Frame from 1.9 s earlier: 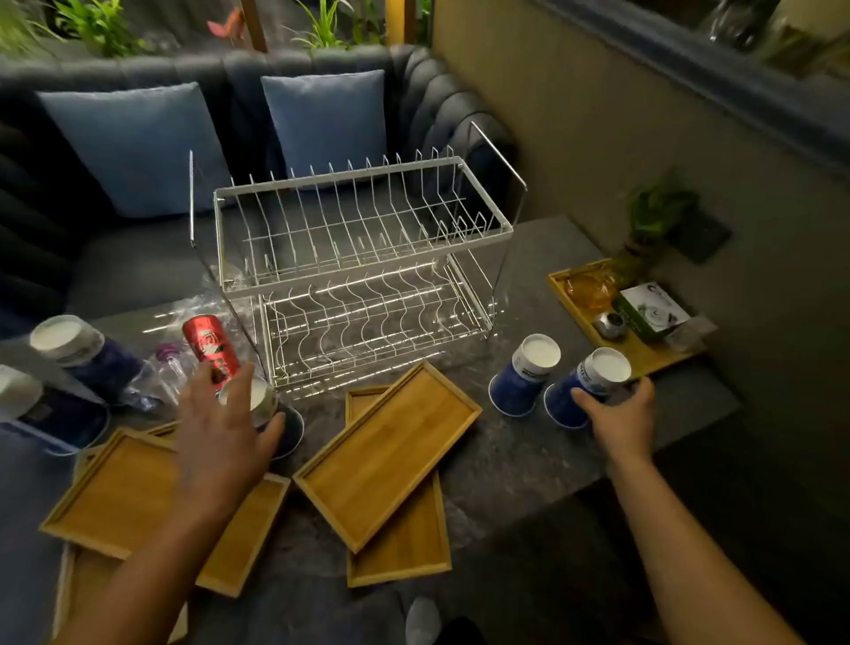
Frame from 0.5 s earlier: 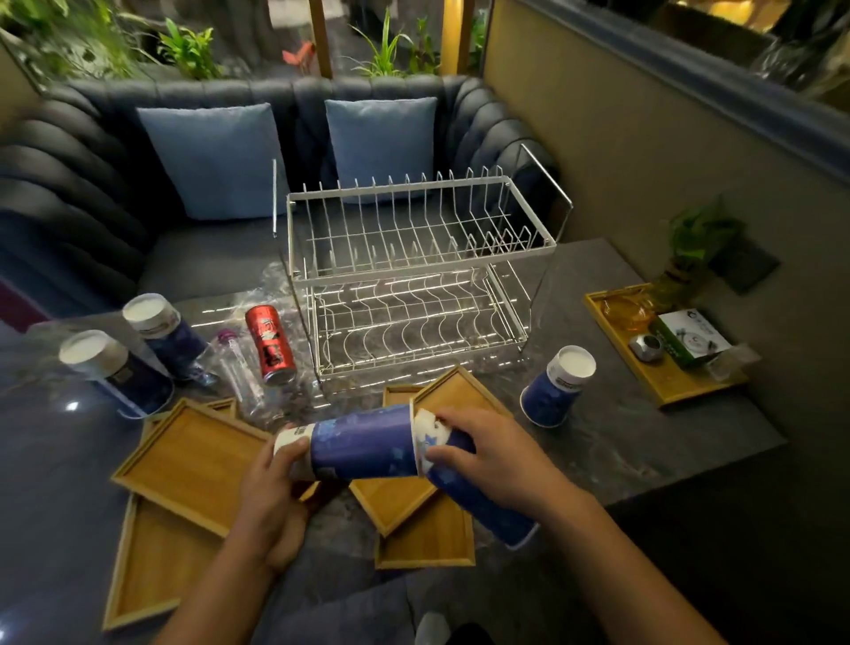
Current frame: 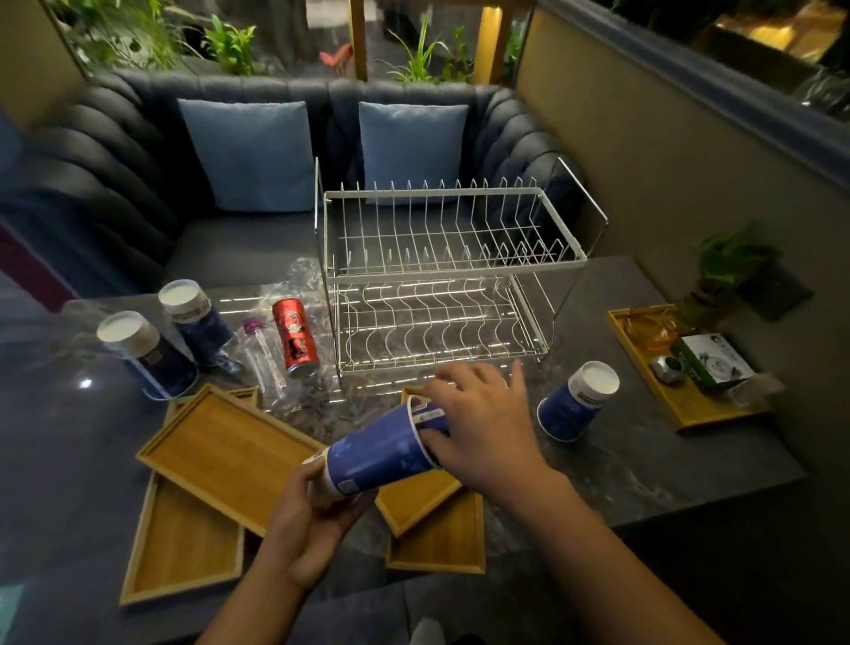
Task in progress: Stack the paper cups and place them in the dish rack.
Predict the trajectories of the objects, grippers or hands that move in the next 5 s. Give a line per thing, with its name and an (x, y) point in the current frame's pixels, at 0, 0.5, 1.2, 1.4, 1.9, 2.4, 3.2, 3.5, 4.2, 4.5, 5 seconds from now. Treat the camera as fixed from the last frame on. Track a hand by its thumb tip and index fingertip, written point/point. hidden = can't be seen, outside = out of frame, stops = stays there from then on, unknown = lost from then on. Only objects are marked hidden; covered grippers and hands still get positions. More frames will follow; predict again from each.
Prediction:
blue and white paper cup: (372, 455) (388, 452) (446, 463) (430, 454) (421, 449) (420, 463) (388, 479) (384, 478) (243, 449) (171, 307) (156, 239)
blue and white paper cup: (430, 423) (455, 435) (480, 443) (451, 430) (438, 424) (441, 440) (411, 454) hidden hidden hidden hidden
blue and white paper cup: (576, 402) (576, 402) (576, 402) (576, 402) (578, 402) (505, 420) (429, 435) (407, 449) hidden hidden hidden
left hand: (333, 464)/(353, 456) (343, 454)/(356, 446) (455, 512)/(455, 430) (443, 506)/(428, 429) (439, 498)/(415, 429) (431, 510)/(418, 432) (408, 526)/(388, 446) (410, 523)/(389, 441) (219, 488)/(222, 405) (75, 472)/(57, 428) (104, 478)/(87, 455)
right hand: (427, 428)/(421, 397) (438, 434)/(450, 381) (460, 462)/(479, 397) (575, 411)/(609, 394) (567, 397)/(606, 374) (501, 451)/(507, 394) (442, 401)/(454, 342) (404, 443)/(388, 400) (256, 486)/(253, 429) (159, 367)/(202, 322) (130, 288)/(174, 261)

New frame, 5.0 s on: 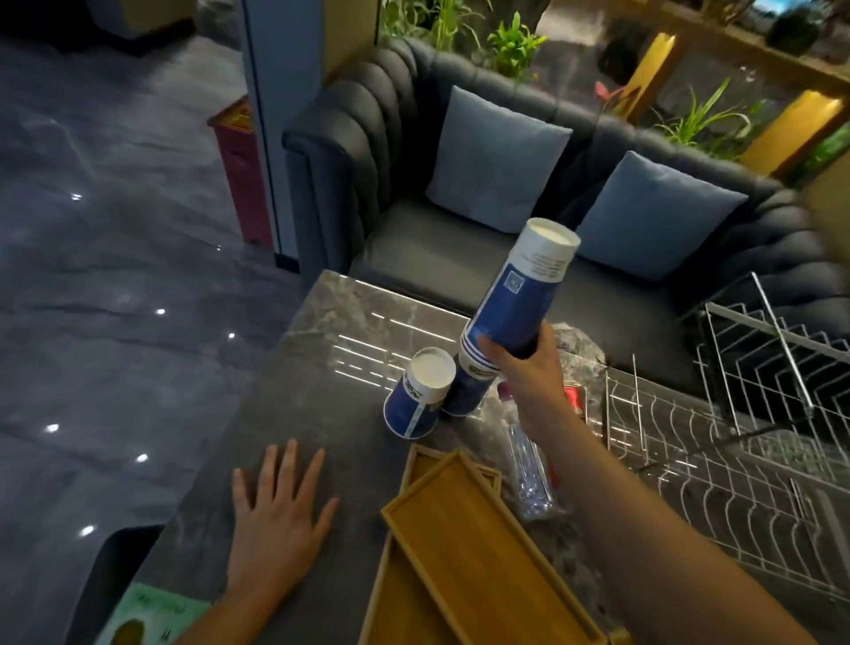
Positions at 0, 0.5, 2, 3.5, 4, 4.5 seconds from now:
blue and white paper cup: (522, 293) (486, 350) (424, 372) (474, 403) (840, 449) outside
left hand: (329, 505)/(313, 460) (329, 504)/(311, 457) (328, 500)/(313, 453) (336, 489)/(319, 446) (496, 541)/(493, 486) (511, 539)/(491, 485)
right hand: (476, 339)/(509, 314) (453, 387)/(491, 346) (401, 421)/(430, 368) (436, 463)/(475, 402) (708, 511)/(772, 450) outside

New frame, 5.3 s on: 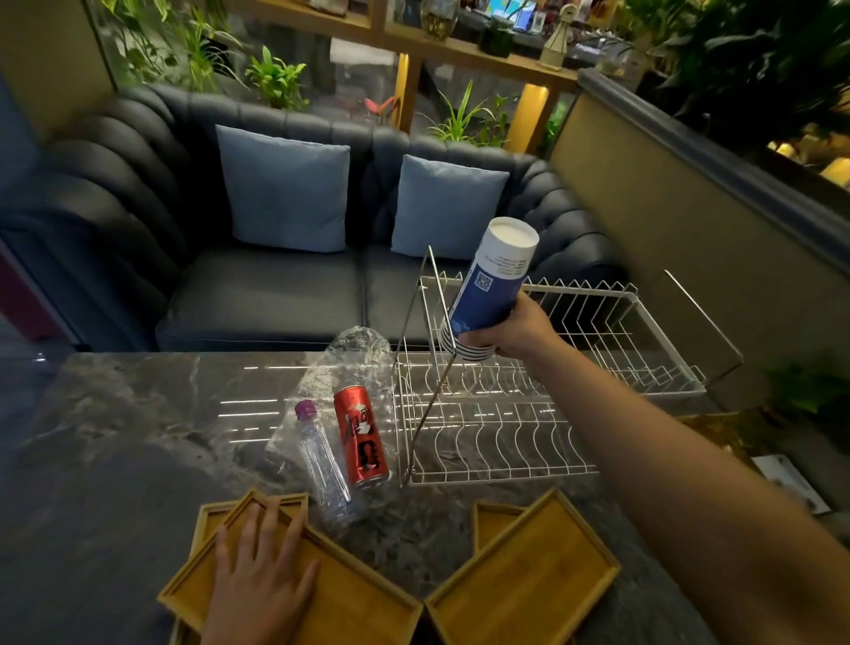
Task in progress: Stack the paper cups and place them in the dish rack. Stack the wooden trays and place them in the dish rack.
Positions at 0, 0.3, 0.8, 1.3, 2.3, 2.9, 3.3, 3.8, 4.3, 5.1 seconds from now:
rectangular wooden tray: (523, 580) (523, 580) (523, 580) (523, 580) (548, 631) (528, 623) (524, 623) (529, 621) (544, 610) (555, 601)
rectangular wooden tray: (299, 594) (299, 594) (299, 594) (299, 594) (299, 594) (299, 594) (299, 594) (299, 594) (299, 594) outside
rectangular wooden tray: (216, 521) (216, 521) (216, 521) (216, 521) (216, 521) (216, 521) (216, 521) (216, 521) (216, 521) outside
left hand: (317, 550)/(296, 526) (318, 552)/(299, 511) (316, 557)/(295, 507) (232, 629)/(205, 612) (207, 614)/(167, 619) (509, 640)/(494, 612) (497, 636)/(496, 623) outside/(496, 630) (500, 630)/(484, 594) outside
right hand: (461, 342)/(484, 300) (459, 341)/(479, 307) (506, 325)/(532, 300) (512, 644)/(516, 643) outside (570, 638)/(568, 629) outside/(566, 637) outside (591, 618)/(595, 594) outside

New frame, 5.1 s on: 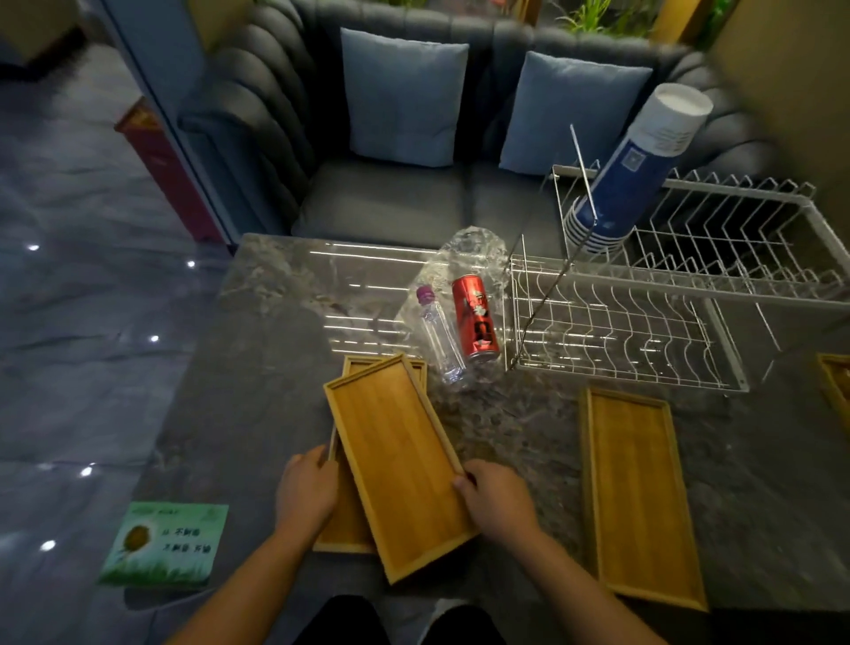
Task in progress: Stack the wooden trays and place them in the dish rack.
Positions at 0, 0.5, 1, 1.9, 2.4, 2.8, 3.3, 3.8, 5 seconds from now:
rectangular wooden tray: (400, 464) (381, 448) (378, 454) (380, 452) (376, 461) (366, 463) (418, 445) (601, 521) (658, 491)
left hand: (327, 456)/(339, 463) (345, 452)/(342, 455) (341, 461)/(335, 449) (340, 455)/(332, 454) (342, 458)/(330, 460) (326, 449)/(320, 448) (382, 423)/(375, 422) (552, 489)/(551, 483) (622, 477)/(632, 493)
right hand: (453, 472)/(459, 483) (413, 487)/(426, 489) (412, 462)/(417, 438) (418, 468)/(406, 471) (428, 465)/(415, 467) (415, 459)/(407, 452) (473, 455)/(473, 440) (671, 530)/(667, 513) (702, 504)/(689, 485)

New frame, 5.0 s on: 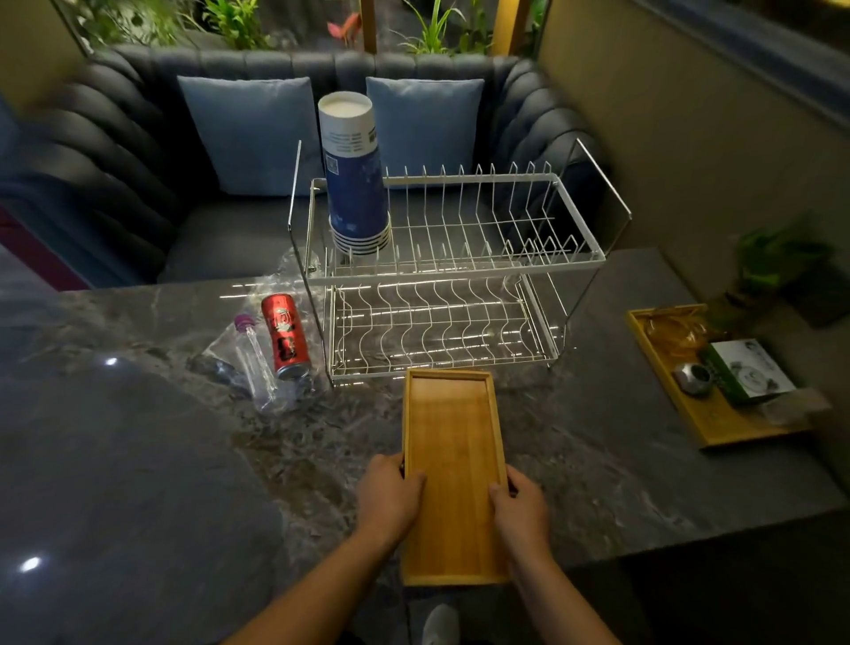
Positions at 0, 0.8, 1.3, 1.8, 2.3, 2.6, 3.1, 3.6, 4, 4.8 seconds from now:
rectangular wooden tray: (454, 472) (450, 472) (450, 466) (454, 469) (463, 469) (467, 452) (427, 380) (411, 311) (402, 298) (400, 299)
left hand: (420, 466)/(423, 480) (424, 477)/(407, 456) (429, 481)/(413, 475) (432, 490)/(411, 470) (437, 484)/(417, 458) (441, 476)/(422, 441) (403, 395)/(388, 374) (391, 325)/(376, 317) (383, 314)/(368, 308) (384, 325)/(363, 310)
right hand: (496, 476)/(494, 460) (487, 478)/(488, 470) (488, 487)/(486, 487) (492, 490)/(485, 488) (498, 497)/(505, 478) (506, 481)/(519, 457) (459, 398)/(464, 385) (441, 324)/(443, 316) (430, 311)/(428, 308) (429, 309)/(431, 310)

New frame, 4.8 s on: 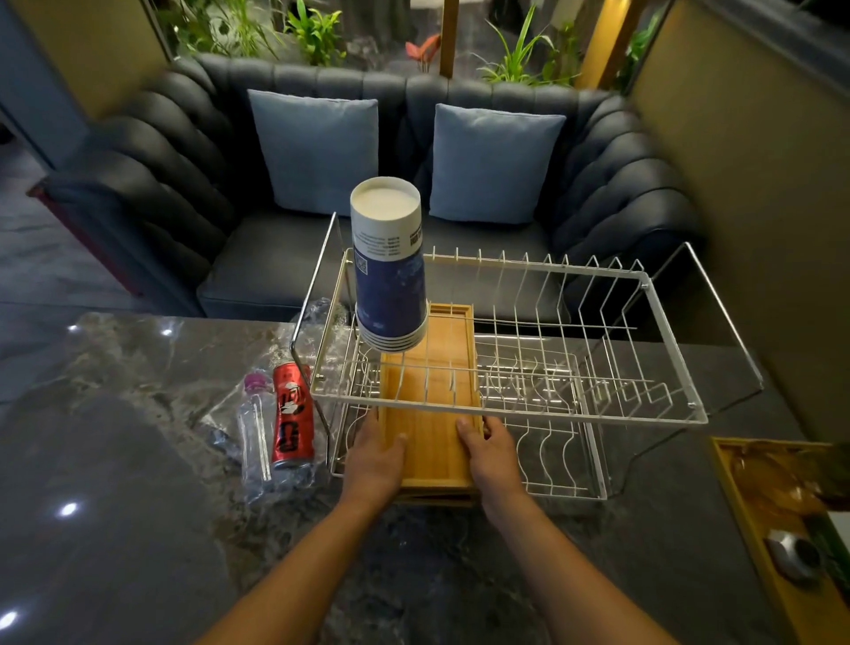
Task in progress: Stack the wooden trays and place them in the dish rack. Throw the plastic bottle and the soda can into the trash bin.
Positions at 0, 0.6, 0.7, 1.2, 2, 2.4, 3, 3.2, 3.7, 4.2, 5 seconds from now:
rectangular wooden tray: (428, 395) (451, 396) (453, 396) (452, 395) (450, 398) (450, 399) (448, 398) (450, 399) (451, 401) (447, 407) (447, 407)
red soda can: (294, 414) (294, 414) (294, 414) (294, 414) (294, 414) (294, 414) (294, 414) (294, 414) (294, 414) (294, 414) (282, 397)
left hand: (404, 427)/(384, 399) (422, 429)/(402, 398) (425, 430)/(404, 397) (426, 430)/(409, 398) (408, 428)/(405, 404) (405, 426)/(405, 406) (405, 427)/(409, 407) (405, 428)/(406, 407) (411, 431)/(404, 408) (298, 528)/(296, 497) (271, 451)/(234, 432)
right hand: (461, 414)/(463, 415) (480, 416)/(481, 415) (482, 416)/(482, 415) (483, 411)/(480, 416) (487, 423)/(484, 411) (488, 426)/(485, 415) (487, 425)/(485, 413) (487, 428)/(485, 412) (487, 426)/(491, 413) (428, 485)/(425, 463) (268, 421)/(294, 385)

